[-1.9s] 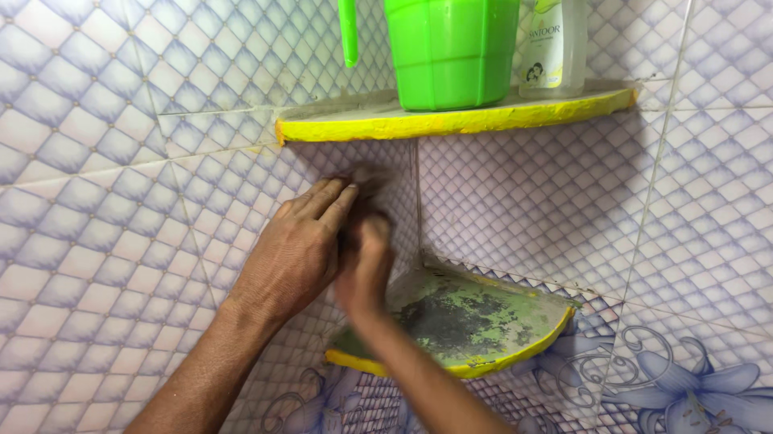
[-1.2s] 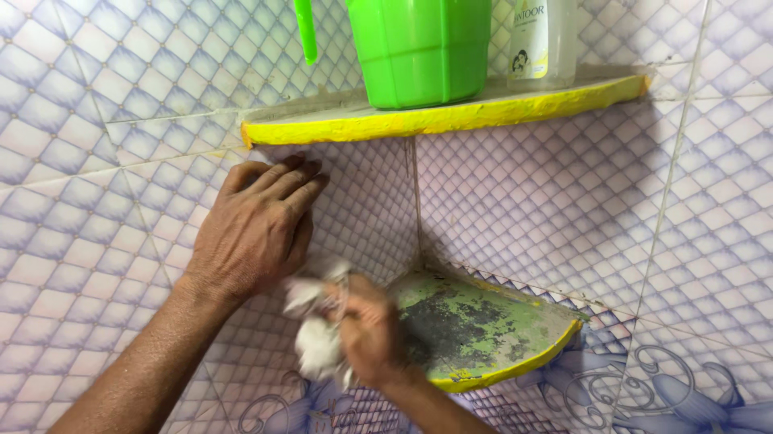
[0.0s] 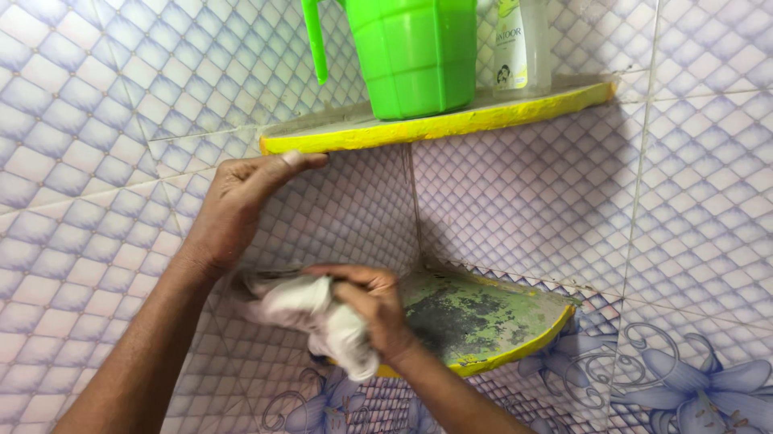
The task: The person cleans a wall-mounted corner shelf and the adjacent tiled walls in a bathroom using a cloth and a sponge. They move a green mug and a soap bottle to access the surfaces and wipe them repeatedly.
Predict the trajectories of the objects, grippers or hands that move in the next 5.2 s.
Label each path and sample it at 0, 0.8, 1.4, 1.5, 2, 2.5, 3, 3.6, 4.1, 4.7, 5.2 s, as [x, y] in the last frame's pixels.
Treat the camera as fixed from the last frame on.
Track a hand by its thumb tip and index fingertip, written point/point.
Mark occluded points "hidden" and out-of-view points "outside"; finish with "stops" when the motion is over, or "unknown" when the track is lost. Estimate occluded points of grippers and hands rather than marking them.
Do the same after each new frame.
off-white cleaning cloth: [312, 313] [365, 175] [415, 165] [408, 168] [399, 203] [390, 204] [342, 281] [346, 337] [350, 385] [364, 376] [324, 382]
left hand: [313, 179]/[323, 164] [316, 231]/[318, 187] [345, 225]/[321, 172] [346, 223]/[325, 173] [328, 242]/[318, 192] [297, 269]/[300, 214] [295, 338]/[292, 276] [293, 421]/[296, 351] [318, 417]/[319, 360] [344, 409]/[334, 356] outside/[273, 418]
right hand: [335, 285]/[324, 266] [360, 177]/[365, 148] [391, 160]/[387, 140] [365, 170]/[363, 158] [379, 216]/[381, 206] [363, 221]/[362, 209] [295, 318]/[309, 290] [285, 421]/[293, 384] [311, 403]/[324, 368] [343, 405]/[342, 373] [303, 406]/[312, 370]

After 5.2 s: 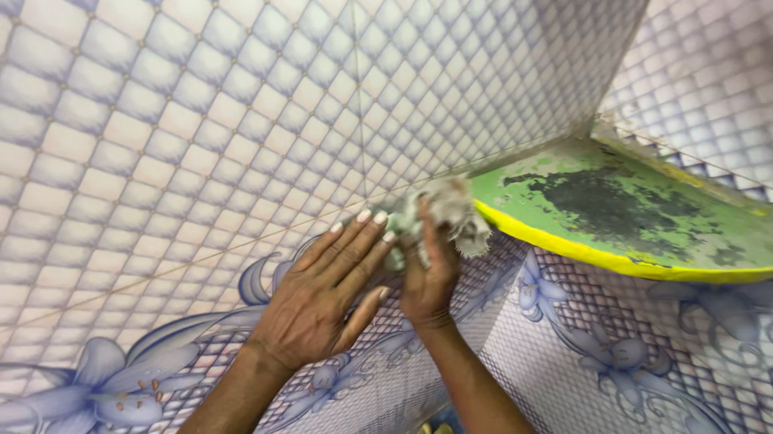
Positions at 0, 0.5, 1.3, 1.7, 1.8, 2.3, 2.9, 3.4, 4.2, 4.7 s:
off-white cleaning cloth: [441, 217] [424, 201] [393, 252] [320, 265] [364, 276] [311, 292] [41, 393] outside outside outside
left hand: [385, 288]/[391, 230] [262, 305]/[255, 242] [149, 378]/[147, 304] outside outside outside outside outside outside outside
right hand: [415, 231]/[429, 201] [377, 215]/[400, 185] [293, 295]/[307, 262] [300, 293]/[318, 271] [341, 276]/[365, 250] [264, 310]/[294, 279] outside/[11, 421] outside outside outside

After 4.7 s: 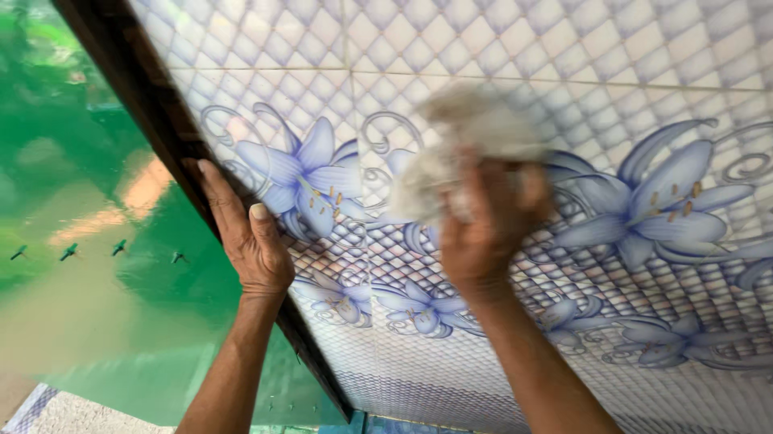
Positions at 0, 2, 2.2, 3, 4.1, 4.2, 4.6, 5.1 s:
off-white cleaning cloth: [465, 147] hidden [354, 265] [385, 221] [304, 257] [302, 253] [470, 280] [488, 275]
left hand: [262, 205]/[209, 161] [298, 247]/[257, 215] [289, 247]/[254, 210] [298, 275]/[249, 241] [319, 258]/[286, 250] [310, 258]/[283, 237] [452, 290]/[445, 274] [473, 289]/[476, 275]

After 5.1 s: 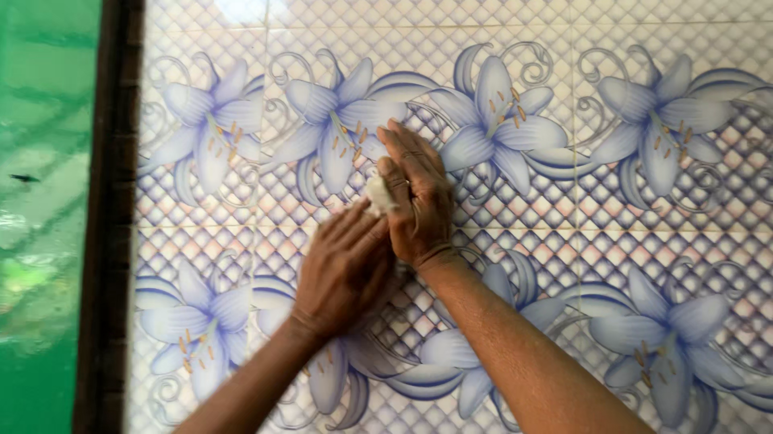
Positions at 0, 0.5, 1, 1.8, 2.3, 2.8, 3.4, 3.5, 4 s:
off-white cleaning cloth: [380, 203] [404, 219] [396, 244] [409, 252] [739, 150] [491, 185] [457, 180] [663, 127] [450, 206]
left hand: [372, 238]/[369, 205] [404, 249]/[410, 216] [398, 265]/[401, 235] [343, 201]/[357, 172] [399, 197]/[386, 144] [400, 169]/[386, 127] [444, 133]/[421, 91] [463, 150]/[443, 101] [452, 144]/[430, 105]
right hand: [390, 161]/[386, 131] [426, 167]/[446, 116] [433, 167]/[449, 123] [386, 268]/[400, 188] [671, 144]/[695, 120] [482, 226]/[484, 186] [467, 216]/[464, 184] [622, 160]/[638, 126] [465, 250]/[459, 210]

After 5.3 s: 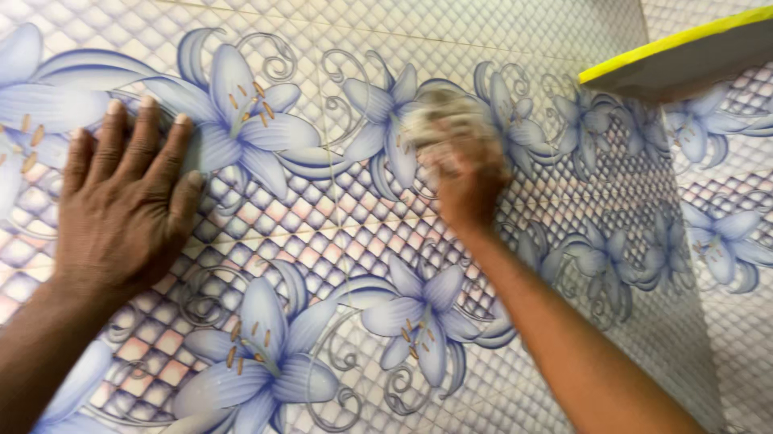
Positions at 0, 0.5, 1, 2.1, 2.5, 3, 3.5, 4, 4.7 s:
off-white cleaning cloth: [447, 127] [199, 182] [20, 113] [130, 206] [411, 134] [339, 172] [0, 317] [25, 289] outside
left hand: [200, 176]/[182, 114] [141, 175]/[93, 101] outside [33, 173]/outside [28, 211]/outside [3, 249]/outside outside [103, 320]/[45, 267] outside
right hand: [404, 175]/[409, 144] [240, 209]/[216, 177] [85, 194]/[33, 155] [171, 284]/[153, 248] [362, 151]/[383, 129] [280, 200]/[294, 167] outside [98, 262]/[56, 230] [32, 293]/[40, 221]

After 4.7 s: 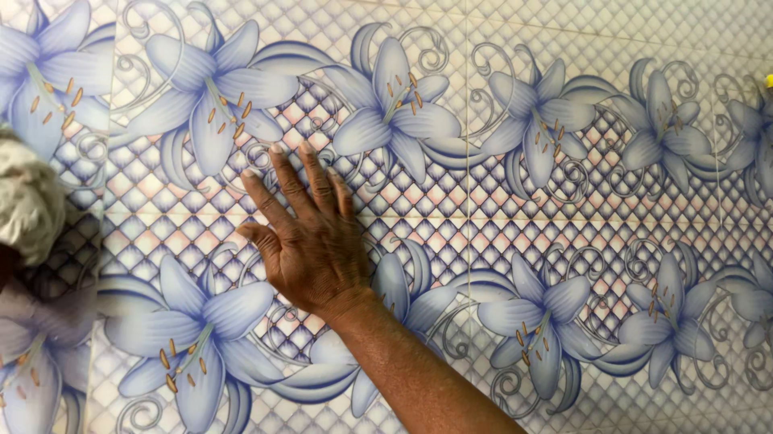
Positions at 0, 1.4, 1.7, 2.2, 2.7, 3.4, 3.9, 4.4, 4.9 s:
off-white cleaning cloth: [27, 199] outside [127, 313] outside [63, 134] [292, 173] [379, 172] [403, 147] [596, 157]
left hand: [129, 174]/[116, 146] outside [115, 297]/[99, 252] [34, 239]/outside [96, 191]/[44, 144] [283, 199]/[277, 150] [274, 165]/[254, 118] [361, 172]/[347, 121] [465, 188]/[443, 135]
right hand: [236, 228]/[245, 172] [238, 231]/[250, 172] [227, 234]/[245, 172] [230, 235]/[253, 175] [232, 230]/[256, 166] [268, 234]/[289, 152] [399, 222]/[382, 174] [410, 211]/[399, 171] [536, 198]/[552, 171]

